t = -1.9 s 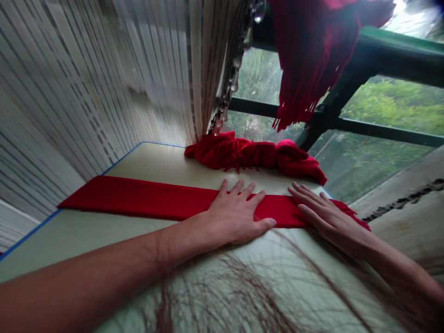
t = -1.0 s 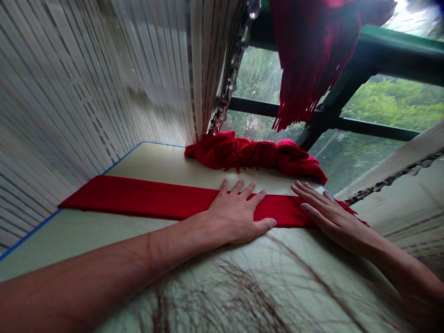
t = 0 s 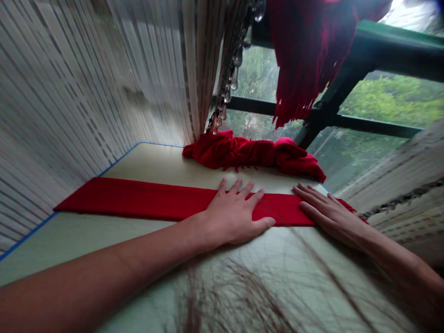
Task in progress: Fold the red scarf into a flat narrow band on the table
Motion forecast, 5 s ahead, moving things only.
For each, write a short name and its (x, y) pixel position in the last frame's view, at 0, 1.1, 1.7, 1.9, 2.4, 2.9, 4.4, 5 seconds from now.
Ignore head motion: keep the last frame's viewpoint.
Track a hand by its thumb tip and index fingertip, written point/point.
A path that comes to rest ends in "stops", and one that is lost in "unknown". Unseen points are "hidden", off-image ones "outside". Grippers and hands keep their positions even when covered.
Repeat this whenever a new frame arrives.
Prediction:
right hand: (301, 205)/(291, 188) (303, 204)/(292, 186) (303, 204)/(292, 188) (306, 202)/(295, 187) (300, 204)/(288, 188) (301, 204)/(290, 188) (296, 208)/(284, 189) (292, 209)/(281, 189)

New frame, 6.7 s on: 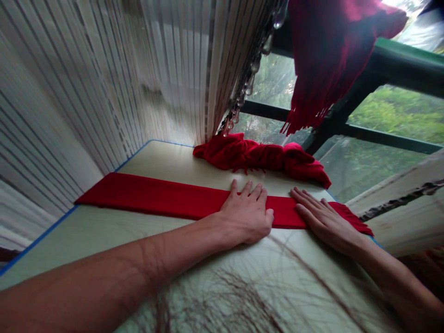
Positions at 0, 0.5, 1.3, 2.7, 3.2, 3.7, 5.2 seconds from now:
left hand: (274, 210)/(266, 190) (275, 210)/(266, 190) (277, 211)/(266, 189) (275, 211)/(265, 189) (276, 211)/(266, 189) (274, 211)/(267, 190) (291, 223)/(271, 191)
right hand: (295, 206)/(287, 191) (295, 207)/(287, 190) (281, 212)/(271, 192) (286, 208)/(277, 189) (287, 207)/(279, 188) (284, 209)/(274, 190) (282, 211)/(273, 192)

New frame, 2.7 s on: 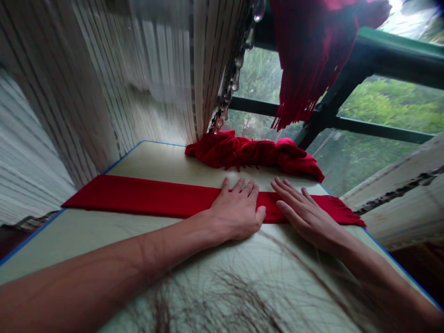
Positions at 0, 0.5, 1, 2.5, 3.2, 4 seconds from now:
red scarf folded into a narrow band: (212, 203) (214, 203) (212, 203) (208, 202) (209, 199) (221, 202)
left hand: (266, 207)/(257, 186) (266, 207)/(258, 186) (265, 207)/(259, 187) (281, 219)/(263, 188) (270, 217)/(261, 189) (244, 215)/(241, 187)
right hand: (277, 204)/(269, 185) (279, 203)/(271, 184) (275, 205)/(267, 187) (273, 207)/(265, 189) (269, 209)/(260, 183) (248, 200)/(241, 179)

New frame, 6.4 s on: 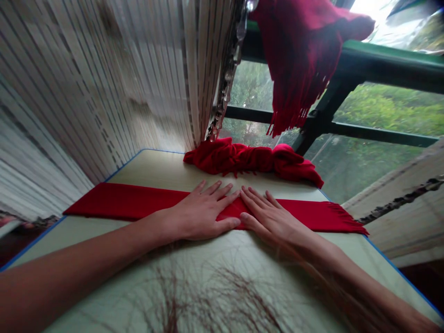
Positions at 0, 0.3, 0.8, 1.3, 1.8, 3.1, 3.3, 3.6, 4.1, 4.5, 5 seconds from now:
right hand: (240, 215)/(238, 191) (246, 213)/(245, 191) (248, 214)/(246, 193) (237, 216)/(233, 190) (242, 213)/(239, 190) (258, 209)/(253, 190) (252, 203)/(248, 182) (265, 204)/(262, 188) (258, 203)/(253, 187) (288, 194)/(283, 183) (296, 193)/(293, 183)

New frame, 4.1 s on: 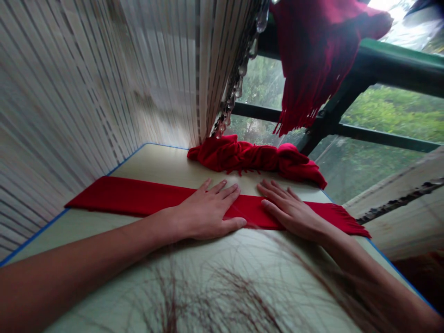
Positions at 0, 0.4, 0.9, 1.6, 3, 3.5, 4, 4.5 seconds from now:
right hand: (263, 202)/(257, 186) (293, 194)/(287, 182) (300, 193)/(297, 184) (300, 191)/(294, 183) (248, 215)/(243, 189) (245, 219)/(239, 191) (255, 210)/(250, 187) (262, 208)/(257, 189)

